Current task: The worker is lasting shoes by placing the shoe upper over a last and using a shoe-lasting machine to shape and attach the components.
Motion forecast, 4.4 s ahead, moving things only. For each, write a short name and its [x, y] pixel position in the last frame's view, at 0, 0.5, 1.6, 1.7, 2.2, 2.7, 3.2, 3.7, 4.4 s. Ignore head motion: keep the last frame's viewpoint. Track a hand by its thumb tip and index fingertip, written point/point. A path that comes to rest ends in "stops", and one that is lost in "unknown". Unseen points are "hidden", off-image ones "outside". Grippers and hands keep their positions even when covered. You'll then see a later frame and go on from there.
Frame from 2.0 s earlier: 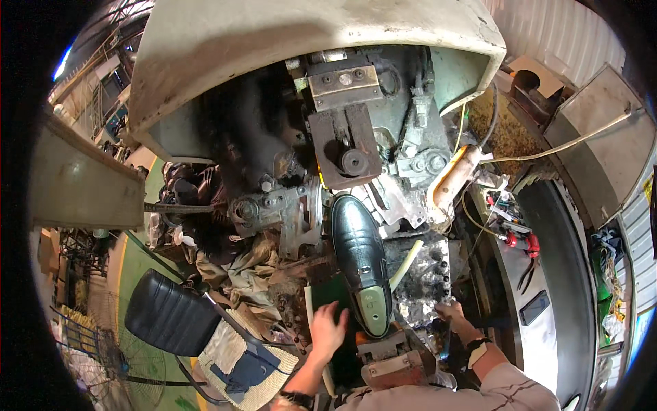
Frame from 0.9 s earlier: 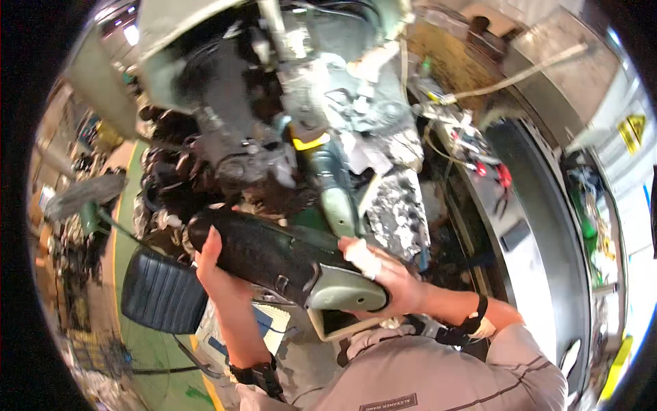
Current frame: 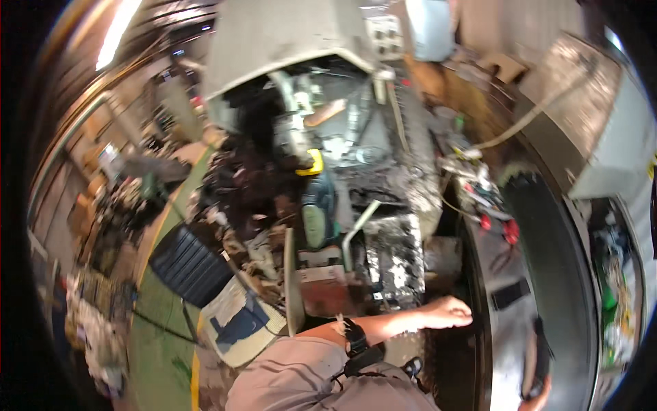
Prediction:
black loafer on green last: [318, 206] [318, 206] [323, 200] [324, 201] [315, 208] [401, 285] [557, 329] [566, 357] [566, 357]
black loafer on green last: [536, 358] hidden [558, 406] stops
black leather shoe upper: hidden hidden hidden hidden hidden [527, 184] [527, 184] [532, 218] [535, 269]
left hand: [472, 320]/[469, 315] [417, 299]/[411, 303] [275, 260]/[290, 254] [276, 255]/[291, 248] [288, 209]/[286, 198] [399, 237]/[399, 227] [465, 320]/[466, 312] [507, 267]/[509, 258] [536, 211]/[546, 209]
right hand: [546, 379]/[542, 372] [565, 367]/[570, 367] [314, 237]/[345, 200] [315, 240]/[344, 201] [312, 254]/[341, 220] [393, 352]/[434, 321] [569, 346]/[567, 346] [533, 373]/[540, 366] [548, 303]/[545, 313]

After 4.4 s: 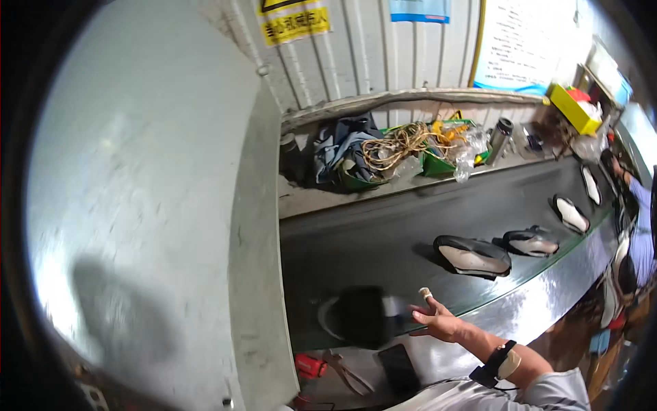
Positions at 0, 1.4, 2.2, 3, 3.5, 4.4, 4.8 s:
black leather shoe upper: [361, 316] [495, 299] [438, 334] [456, 356] [452, 393] outside outside
green plastic shoe last: hidden [431, 327] [459, 347] [477, 367] [486, 401] outside outside
left hand: [278, 300]/[275, 276] [466, 361]/[477, 355] [413, 300]/[406, 302] [442, 331]/[423, 332] [425, 394]/[410, 399] unknown
right hand: [418, 314]/[421, 297] [527, 308]/[516, 307] [467, 374]/[477, 352] [487, 382]/[491, 355] [467, 389]/[457, 372] outside outside

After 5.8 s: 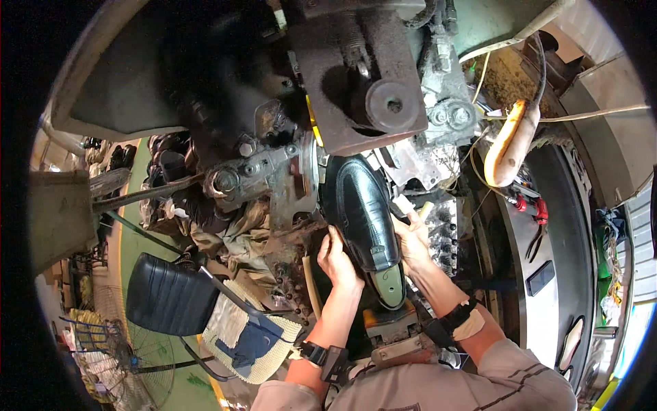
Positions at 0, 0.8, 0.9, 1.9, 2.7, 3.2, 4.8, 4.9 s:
green plastic shoe last: [386, 283] [380, 281] [380, 281] [383, 271] [378, 266] [375, 265] [381, 270] [381, 272]
left hand: [330, 227]/[342, 223] [276, 283]/[277, 280] [277, 294]/[278, 292] [328, 238]/[344, 228] [392, 259]/[342, 230] [385, 258]/[336, 231] [392, 256]/[340, 234] [393, 256]/[341, 234]
right hand: [390, 215]/[395, 199] [456, 231]/[464, 220] [458, 235]/[469, 225] [397, 219]/[378, 217] [418, 272]/[424, 255] [411, 267]/[414, 256] [423, 260]/[428, 254] [424, 260]/[429, 253]

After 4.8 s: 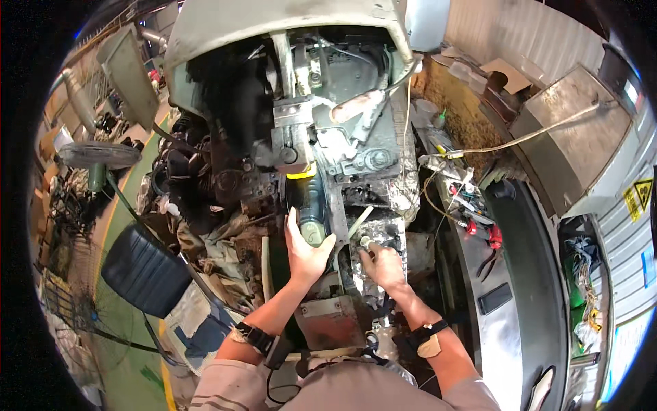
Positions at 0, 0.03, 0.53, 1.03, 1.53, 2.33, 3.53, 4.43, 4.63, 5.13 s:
black leather shoe upper: [307, 203] [306, 205] [310, 216] [309, 214] [322, 242] [460, 334] [539, 372] stops
green plastic shoe last: [312, 231] [312, 232] [317, 245] [316, 242] [351, 233] [448, 335] [531, 371] stops
black leather shoe upper: hidden hidden hidden hidden hidden [548, 220] hidden [576, 287] [573, 316] [574, 342]
green plastic shoe last: hidden hidden hidden hidden hidden hidden hidden hidden [518, 219] [514, 330]
left hand: [330, 237]/[291, 209] [331, 237]/[291, 209] [315, 242]/[297, 215] [288, 247]/[290, 241] [255, 226]/[278, 222] [473, 281]/[477, 274] [497, 208]/[508, 196] [483, 187]/[478, 176] [500, 220]/[511, 210] [494, 351]/[501, 356]
right hand: [361, 253]/[368, 250] [362, 252]/[368, 250] [364, 247]/[372, 245] [302, 265]/[335, 221] [351, 264]/[359, 247] [481, 361]/[465, 352] [522, 329]/[525, 327] [530, 341]/[525, 337] [515, 373]/[514, 365] [523, 391]/[522, 383]

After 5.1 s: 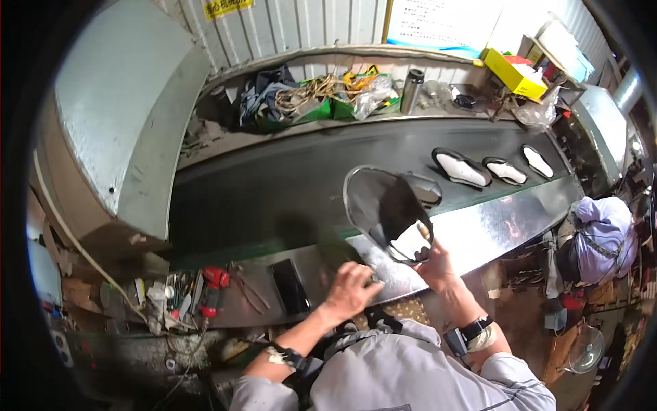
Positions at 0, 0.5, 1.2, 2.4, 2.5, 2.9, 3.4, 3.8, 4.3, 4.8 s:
black leather shoe upper: [388, 214] [363, 271] [380, 280] outside outside outside outside stops
green plastic shoe last: [341, 259] [336, 239] [397, 299] outside hidden outside outside outside stops
left hand: [365, 292]/[375, 284] [335, 241]/[338, 243] [356, 253]/[335, 252] outside outside outside outside outside outside outside
right hand: [436, 237]/[422, 234] [397, 318]/[390, 307] [397, 317]/[398, 286] outside outside outside outside outside outside [248, 399]/[246, 389]

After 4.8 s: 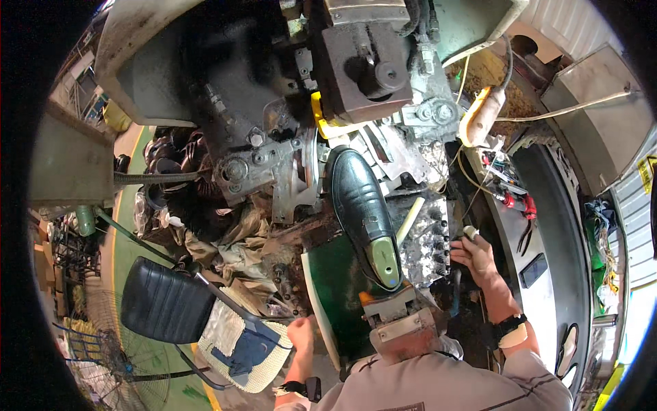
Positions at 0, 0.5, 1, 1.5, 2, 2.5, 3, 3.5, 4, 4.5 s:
black leather shoe upper: [362, 214] [362, 214] [358, 215] [359, 212] [361, 213] [364, 212] [364, 224] [364, 219] [364, 210] [432, 307]
green plastic shoe last: [383, 260] [383, 260] [377, 246] [374, 242] [374, 244] [374, 241] [376, 252] [377, 248] [379, 238] [433, 309]
left hand: [308, 319]/[305, 319] [334, 257]/[316, 240] [390, 244]/[331, 214] [388, 241]/[333, 214] [393, 243]/[339, 217] [386, 254]/[340, 225] [357, 316]/[345, 301] [333, 293]/[328, 284] [324, 273]/[323, 262] [385, 275]/[414, 259]
right hand: [466, 238]/[463, 234] [421, 245]/[424, 236] [419, 245]/[425, 238] [419, 240]/[425, 237] [420, 241]/[429, 241] [426, 236]/[435, 237] [408, 259]/[415, 227] [358, 268]/[402, 199] [363, 255]/[404, 195] [480, 301]/[442, 305]

